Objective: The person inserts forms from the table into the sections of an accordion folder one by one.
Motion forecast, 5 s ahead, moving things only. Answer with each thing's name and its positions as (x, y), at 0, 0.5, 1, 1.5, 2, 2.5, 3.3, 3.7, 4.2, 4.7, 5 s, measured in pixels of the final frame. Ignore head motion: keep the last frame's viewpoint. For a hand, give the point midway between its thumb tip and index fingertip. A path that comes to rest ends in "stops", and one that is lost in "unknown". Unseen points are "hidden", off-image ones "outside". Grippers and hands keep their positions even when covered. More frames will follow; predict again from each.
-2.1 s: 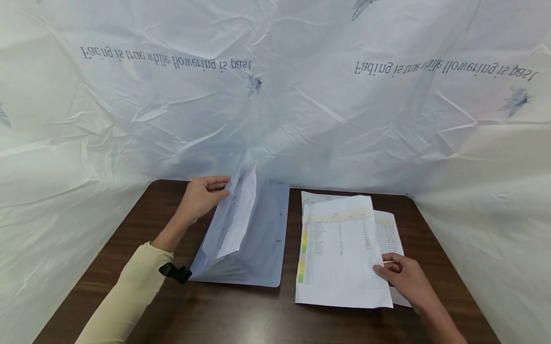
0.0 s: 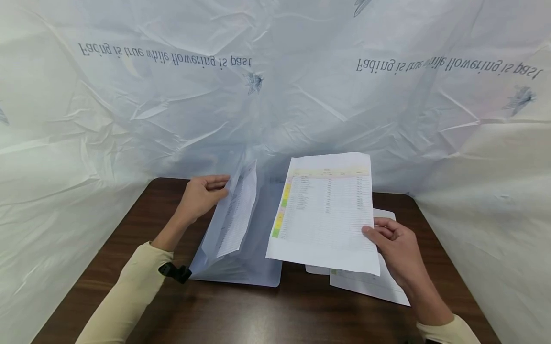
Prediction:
printed form with yellow and green highlights: (326, 210) (312, 209) (304, 206) (299, 203) (293, 204) (282, 204) (268, 211) (265, 213) (260, 213) (256, 215) (254, 214)
right hand: (367, 227) (351, 223) (342, 218) (338, 215) (331, 213) (317, 213) (297, 218) (289, 219) (278, 219) (267, 220) (262, 222)

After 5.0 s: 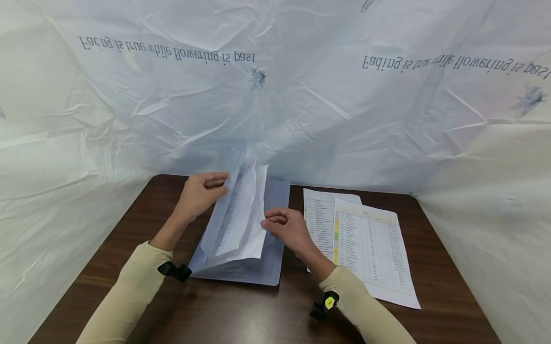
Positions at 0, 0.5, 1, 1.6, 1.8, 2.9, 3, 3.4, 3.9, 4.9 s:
right hand: (264, 221) (256, 225) (260, 221) (302, 212) (316, 214) (397, 252) (401, 255) (410, 265) (408, 267) (407, 267)

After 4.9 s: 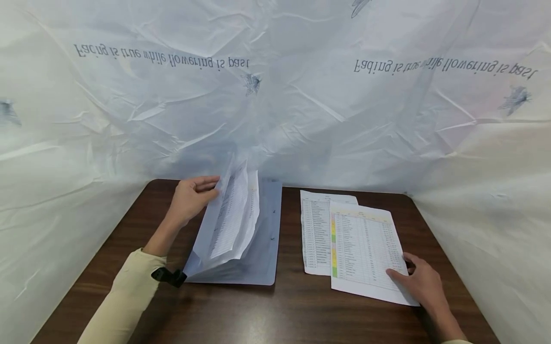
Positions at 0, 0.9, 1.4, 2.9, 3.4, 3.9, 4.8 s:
printed form with yellow and green highlights: (368, 251) (369, 251) (371, 253) (367, 235) (363, 226) (342, 218) (315, 219)
right hand: (403, 266) (404, 265) (404, 264) (412, 256) (403, 247) (384, 236) (355, 230)

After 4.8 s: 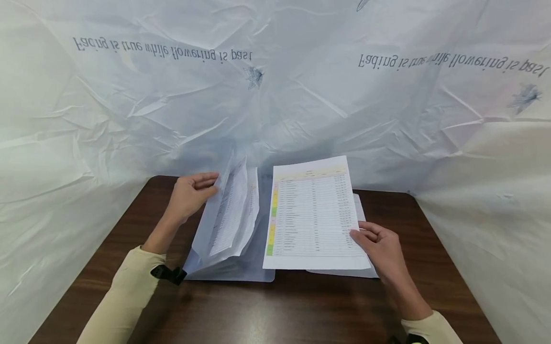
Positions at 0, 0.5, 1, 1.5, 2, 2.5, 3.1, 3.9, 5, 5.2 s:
printed form with yellow and green highlights: (314, 213) (305, 213) (301, 209) (295, 206) (284, 207) (277, 211) (274, 211) (265, 213) (258, 213) (257, 214)
right hand: (356, 228) (348, 224) (341, 219) (334, 216) (319, 219) (307, 224) (305, 224) (285, 224) (261, 227) (259, 229)

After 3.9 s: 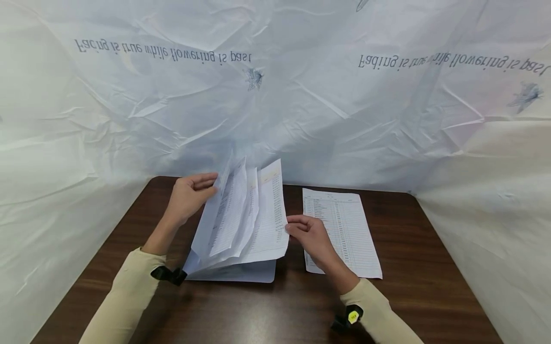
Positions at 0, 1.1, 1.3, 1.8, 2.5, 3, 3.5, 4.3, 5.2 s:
right hand: (285, 225) (262, 228) (259, 230) (258, 231) (293, 222) (334, 221) (368, 231) (372, 245) (375, 247)

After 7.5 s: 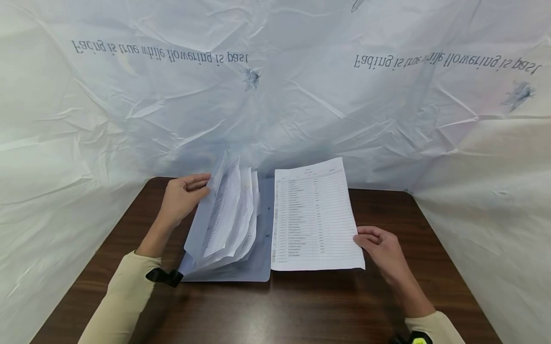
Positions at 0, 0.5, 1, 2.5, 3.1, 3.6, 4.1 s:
plain white printed form: (313, 216) (307, 218) (302, 218) (297, 213) (289, 213) (278, 215) (272, 216)
right hand: (358, 235) (351, 233) (345, 233) (340, 225) (328, 227) (315, 229) (305, 230)

